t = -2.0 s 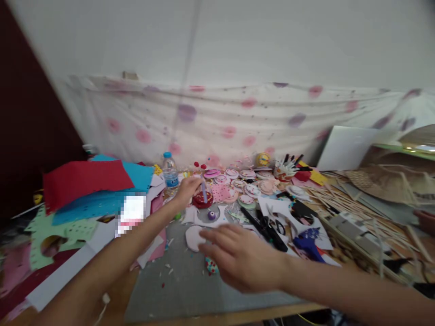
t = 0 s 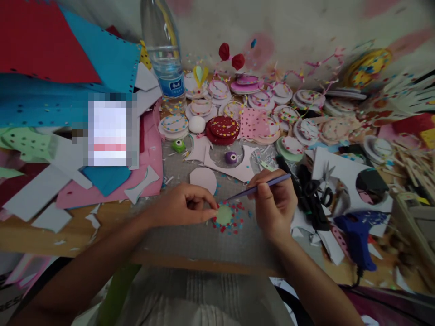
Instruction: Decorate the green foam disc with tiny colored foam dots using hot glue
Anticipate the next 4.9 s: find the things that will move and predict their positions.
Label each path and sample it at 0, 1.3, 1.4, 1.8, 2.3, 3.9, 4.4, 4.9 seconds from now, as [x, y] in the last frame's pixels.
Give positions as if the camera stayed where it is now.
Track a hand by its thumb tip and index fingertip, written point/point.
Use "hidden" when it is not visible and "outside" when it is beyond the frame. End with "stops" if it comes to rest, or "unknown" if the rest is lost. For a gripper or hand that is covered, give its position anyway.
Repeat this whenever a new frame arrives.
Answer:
purple tweezers: [260, 187] [254, 191] [254, 192] [254, 191] [251, 189] [205, 294] [218, 282] [218, 283]
blue hot glue gun: [358, 233] [358, 233] [358, 233] [358, 233] [358, 233] [401, 238] [357, 296] [347, 296]
left hand: [216, 214]/[215, 214] [216, 210]/[215, 212] [216, 210]/[215, 212] [217, 210]/[215, 212] [216, 211]/[216, 212] [215, 257]/[208, 284] [226, 257]/[216, 288] [228, 258]/[217, 291]
right hand: [260, 183]/[259, 187] [252, 189]/[252, 191] [252, 190]/[252, 192] [252, 189]/[252, 192] [252, 183]/[253, 188] [374, 239]/[393, 237] [316, 314]/[288, 284] [305, 310]/[293, 302]

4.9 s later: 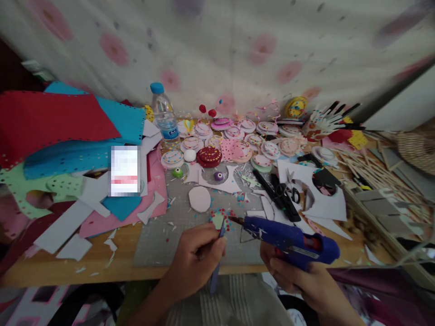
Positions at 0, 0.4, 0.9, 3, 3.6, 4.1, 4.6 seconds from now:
purple tweezers: [217, 255] [218, 255] [220, 257] [203, 255] [223, 259] [230, 212] [251, 182]
blue hot glue gun: [291, 241] [291, 242] [292, 243] [344, 218] [341, 227] stops
left hand: [222, 237]/[218, 262] [223, 238]/[219, 263] [225, 238]/[218, 263] [205, 234]/[206, 255] [222, 225]/[228, 243] [221, 209]/[221, 232] [218, 206]/[220, 214]
right hand: [270, 256]/[272, 265] [271, 256]/[275, 267] [271, 256]/[274, 263] [331, 225]/[345, 219] [292, 257]/[291, 253] [242, 219]/[233, 221] [248, 182]/[249, 182]

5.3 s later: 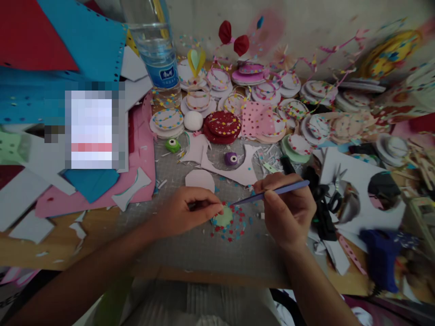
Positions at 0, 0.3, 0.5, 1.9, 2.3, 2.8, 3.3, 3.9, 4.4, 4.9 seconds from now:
purple tweezers: [272, 193] [269, 194] [269, 193] [272, 200] [271, 203] [272, 206] [273, 182] [255, 187] [261, 196] [272, 182]
left hand: [219, 207]/[221, 215] [219, 207]/[223, 214] [219, 207]/[222, 215] [219, 207]/[221, 215] [219, 207]/[221, 215] [218, 207]/[220, 213] [220, 213]/[219, 222] [203, 187]/[201, 197] [215, 199]/[217, 199] [212, 197]/[216, 198]
right hand: [268, 192]/[268, 190] [265, 192]/[265, 191] [264, 193]/[265, 190] [267, 201]/[269, 198] [263, 204]/[267, 202] [263, 207]/[266, 205] [263, 184]/[265, 180] [247, 189]/[244, 188] [251, 197]/[255, 196] [275, 179]/[271, 177]

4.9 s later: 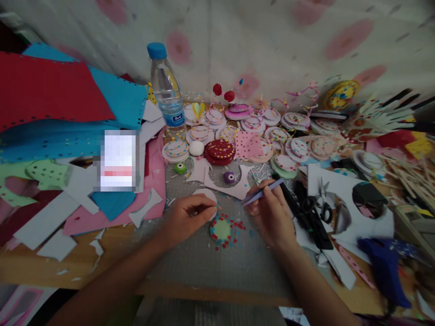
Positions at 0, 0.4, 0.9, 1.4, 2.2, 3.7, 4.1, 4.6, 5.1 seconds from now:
purple tweezers: [262, 193] [261, 207] [256, 211] [271, 200] outside outside outside stops
blue hot glue gun: [385, 263] [385, 263] [385, 263] [385, 263] [385, 263] hidden outside [321, 312] [323, 315]
left hand: [215, 209]/[219, 210] [217, 214]/[221, 215] [217, 214]/[220, 216] [209, 198]/[213, 204] [226, 293]/[203, 317] [206, 290]/[177, 319] [209, 300]/outside stops
right hand: [263, 190]/[261, 189] [251, 205]/[256, 203] [248, 208]/[252, 207] [261, 196]/[267, 196] outside unknown

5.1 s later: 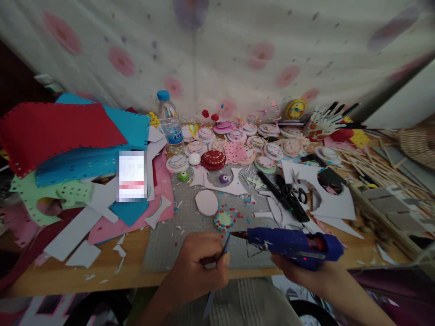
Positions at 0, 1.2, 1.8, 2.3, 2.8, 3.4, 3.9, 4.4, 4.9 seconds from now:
purple tweezers: [217, 270] [218, 270] [207, 267] [199, 266] [229, 261] [269, 171] [238, 184] stops
blue hot glue gun: [294, 246] [293, 247] [362, 210] [348, 216] [350, 223] stops
left hand: [222, 254]/[206, 267] [221, 253]/[205, 267] [210, 241]/[203, 266] [199, 232]/[203, 255] [225, 225]/[229, 245] [218, 190]/[220, 207] [225, 225]/[221, 204] [227, 232]/[224, 207] [228, 230]/[224, 208]
right hand: [274, 254]/[278, 264] [275, 253]/[282, 264] [341, 219]/[338, 217] [344, 220]/[353, 223] [278, 274]/[268, 272] [258, 173]/[259, 173] [236, 182]/[237, 183] [234, 186]/[235, 185] [233, 186]/[236, 186]

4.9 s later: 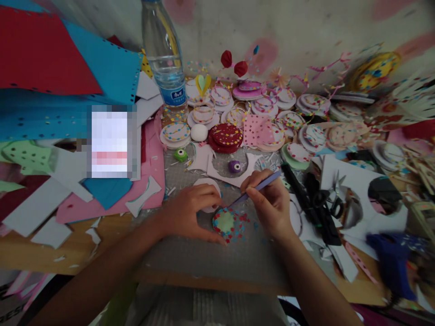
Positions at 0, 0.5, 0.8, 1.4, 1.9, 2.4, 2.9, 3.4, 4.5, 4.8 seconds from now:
purple tweezers: [254, 191] [254, 191] [251, 191] [268, 181] [270, 226] [266, 222] [268, 217] [265, 217] [274, 199] [275, 194]
left hand: [227, 246]/[226, 211] [227, 246]/[226, 211] [227, 247]/[225, 212] [227, 246]/[226, 210] [227, 245]/[224, 210] [226, 245]/[224, 210] [227, 246]/[224, 211] [227, 244]/[223, 214] [226, 249]/[225, 214] [222, 211]/[218, 198]
right hand: [248, 189]/[251, 188] [247, 190]/[250, 189] [246, 188]/[248, 188] [266, 181]/[258, 176] [248, 224]/[244, 222] [246, 219]/[242, 218] [248, 215]/[245, 215] [246, 217]/[241, 215] [268, 201]/[267, 196] [269, 198]/[270, 192]

